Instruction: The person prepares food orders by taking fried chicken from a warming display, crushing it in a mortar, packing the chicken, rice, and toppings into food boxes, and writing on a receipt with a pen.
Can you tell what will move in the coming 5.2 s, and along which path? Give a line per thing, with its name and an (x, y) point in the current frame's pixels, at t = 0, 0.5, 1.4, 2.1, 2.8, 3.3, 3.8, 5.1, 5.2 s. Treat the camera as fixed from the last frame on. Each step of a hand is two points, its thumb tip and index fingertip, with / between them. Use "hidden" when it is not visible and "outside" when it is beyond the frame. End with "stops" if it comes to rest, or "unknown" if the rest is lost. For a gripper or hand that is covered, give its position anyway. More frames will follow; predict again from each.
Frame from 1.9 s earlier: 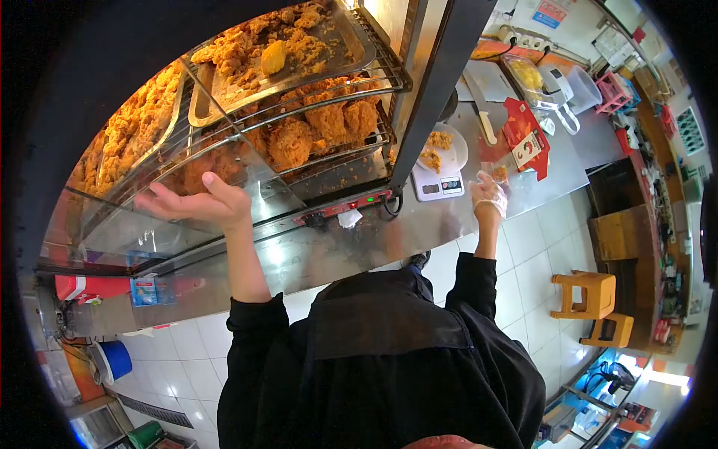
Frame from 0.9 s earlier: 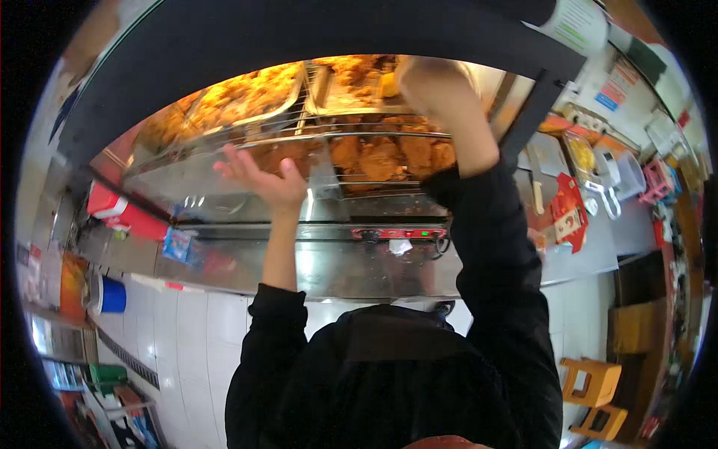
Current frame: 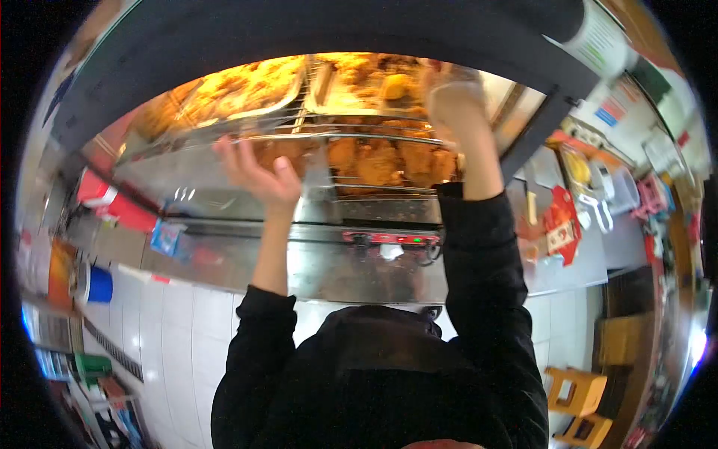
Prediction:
sliding glass door panel: (247, 163) (262, 136) (257, 165) (230, 185) (299, 156) (299, 174) (299, 189) (292, 170) (290, 170)
sliding glass door panel: (168, 152) (168, 152) (168, 152) (176, 177) hidden hidden hidden hidden hidden
left hand: (277, 156)/(239, 136) (283, 155)/(240, 133) (345, 174)/(313, 139) (266, 170)/(226, 156) (207, 178)/(206, 150) (247, 185)/(251, 152) (244, 193)/(216, 173) (241, 192)/(221, 169) (237, 193)/(221, 170)
right hand: (428, 87)/(434, 79) (495, 234)/(495, 228) (266, 202)/(266, 163) (304, 249)/(295, 228) (113, 228)/(107, 219) (136, 133)/(139, 129) (137, 131)/(137, 126) (133, 139)/(133, 130) (134, 139)/(134, 129)

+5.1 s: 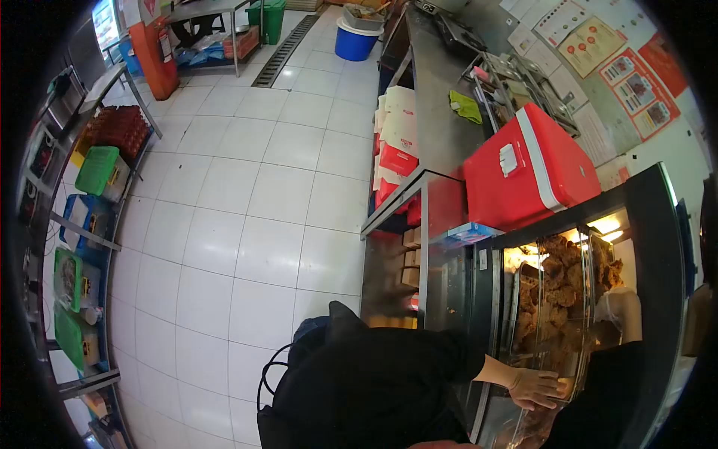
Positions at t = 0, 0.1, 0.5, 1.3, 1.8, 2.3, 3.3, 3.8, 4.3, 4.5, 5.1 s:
handful of crispy fried chicken bits: hidden hidden hidden hidden (604, 283) outside outside outside outside stops
sliding glass door panel: (527, 415) (528, 415) (519, 424) (508, 416) outside stops
sliding glass door panel: hidden hidden hidden hidden (558, 423) (566, 358) (551, 331) stops
left hand: (532, 407)/(554, 406) (533, 407)/(554, 407) (534, 407)/(555, 405) (529, 409)/(536, 402) (536, 403)/(557, 402) (552, 328)/(573, 310) outside unknown
right hand: (602, 286)/(608, 283) (602, 288)/(607, 285) (601, 317)/(606, 317) (607, 261)/(615, 265) (588, 286)/(603, 272) outside outside outside outside outside outside

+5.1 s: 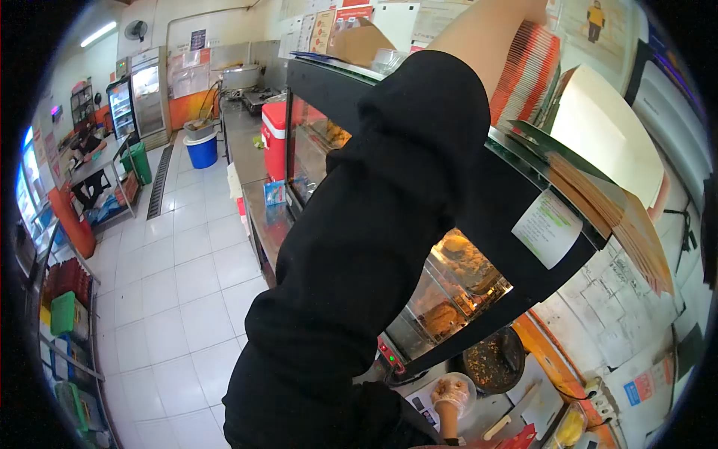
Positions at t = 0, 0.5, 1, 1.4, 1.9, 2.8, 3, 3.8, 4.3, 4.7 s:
small white carton with orange and green lid: hidden (104, 120) (307, 314) (250, 292) (252, 336) (394, 424) (396, 422) (438, 438) stops
handful of crispy fried chicken bits: (450, 390) (450, 388) (451, 386) (455, 387) (454, 391) (418, 446) (416, 444) (423, 445) stops
left hand: (538, 6)/outside (94, 189)/(68, 192) (275, 325)/(272, 314) (216, 313)/(212, 304) (246, 318)/(253, 311) (412, 418)/(422, 416) (415, 417)/(425, 415) (485, 425)/(507, 414) outside (504, 440)/(513, 410)
right hand: (434, 394)/(444, 385) (437, 389)/(449, 384) (435, 390)/(449, 384) (438, 392)/(452, 383) (441, 389)/(452, 384) (414, 448)/(430, 439) outside/(425, 442) outside (487, 443)/(500, 431) outside/(484, 438)

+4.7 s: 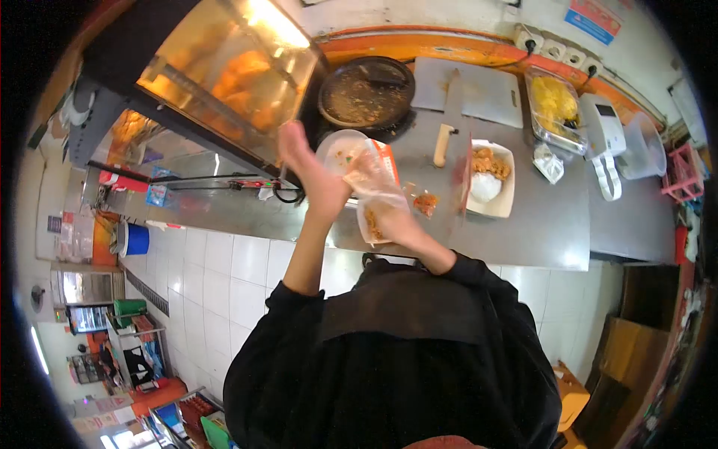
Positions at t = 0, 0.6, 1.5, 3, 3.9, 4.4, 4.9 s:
printed paper receipt: (85, 104) (85, 104) (209, 167) (544, 100) (534, 113) (534, 111) (484, 135)
black-handled metal scoop: (570, 122) hidden hidden (561, 120) (555, 121) (562, 119) (535, 170)
small clear bag of red chili sauce: (424, 203) (424, 203) (417, 192) (530, 220) stops
portion of yellow scrambled egg: hidden hidden hidden hidden (547, 122) (557, 117) (521, 170)
left hand: (368, 155)/(296, 124) (267, 90)/(227, 62) (210, 182)/(196, 161) (565, 138)/(551, 114) (555, 133)/(539, 109) (554, 133)/(538, 109) (486, 149)/(478, 129)
right hand: (365, 197)/(358, 171) (429, 258)/(421, 239) (417, 192)/(420, 179) (565, 118)/(565, 125) (558, 116)/(570, 126) (571, 116)/(579, 126) (544, 162)/(548, 175)

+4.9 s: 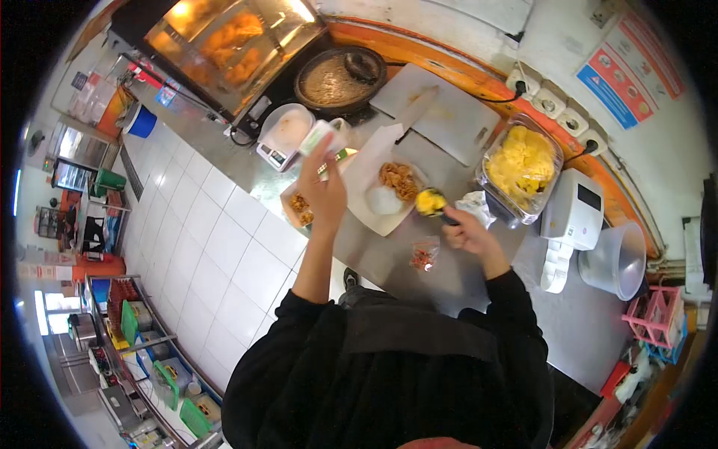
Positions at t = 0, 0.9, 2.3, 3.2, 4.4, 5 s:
small white carton with orange and green lid: (301, 202) (301, 202) (301, 202) (301, 202) (325, 194) (359, 207)
red-lidded meal box with chicken and rice: (385, 191) (385, 191) (385, 191) (385, 191) (404, 229) (451, 306)
printed paper receipt: (322, 140) (389, 141) (317, 120) hidden hidden hidden
black-handled metal scoop: (435, 207) (529, 195) (526, 188) stops
handful of crispy fried chicken bits: (301, 209) (301, 209) (301, 209) (301, 209) (321, 214) (352, 227)
portion of yellow scrambled egg: (429, 202) (381, 224) (381, 224) (381, 224) (389, 255) (430, 321)
left hand: (335, 156)/(332, 135) (402, 176)/(406, 155) (328, 140)/(332, 129) (309, 186)/(300, 168) (299, 208)/(297, 205) (335, 220)/(339, 216)
right hand: (452, 205)/(450, 219) (533, 199)/(535, 196) (622, 259)/(622, 261) (452, 185)/(454, 175) (414, 260)/(434, 244) (468, 334)/(478, 329)

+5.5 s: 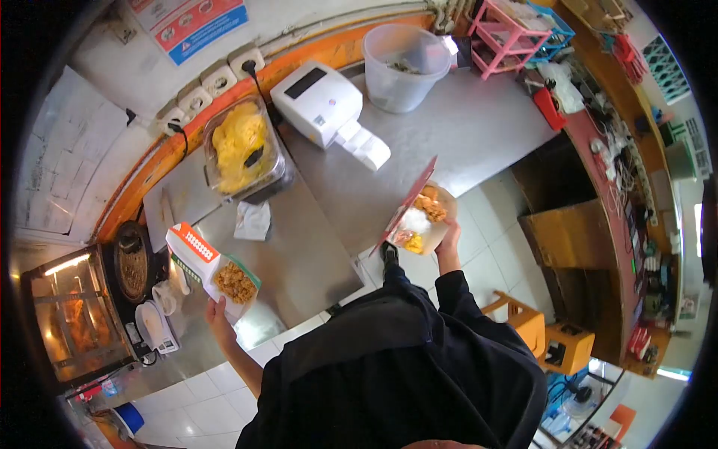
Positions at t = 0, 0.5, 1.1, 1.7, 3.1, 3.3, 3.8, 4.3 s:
small white carton with orange and green lid: (218, 272) (216, 289) (241, 259) (440, 148) (525, 88) stops
red-lidded meal box with chicken and rice: (420, 218) (501, 129) (510, 113) stops
silver foil sachet: (252, 220) (252, 220) (250, 218) (489, 120) hidden hidden hidden hidden
handful of crispy fried chicken bits: (234, 282) (237, 292) (265, 277) (450, 166) hidden hidden hidden hidden
portion of yellow scrambled egg: (414, 242) hidden hidden (517, 122) stops
left hand: (220, 297)/(219, 292) (230, 317)/(230, 311) (240, 294)/(238, 289) (439, 165)/(431, 162) (567, 108)/(559, 83) (565, 110)/(557, 84) (566, 113)/(555, 87) (565, 118)/(557, 94)
right hand: (446, 216)/(437, 207) (500, 125)/(503, 118) (266, 242)/(248, 237) (502, 125)/(499, 113) (574, 101)/(574, 97) (572, 100)/(572, 96) (576, 105)/(577, 102) (583, 108)/(582, 104)

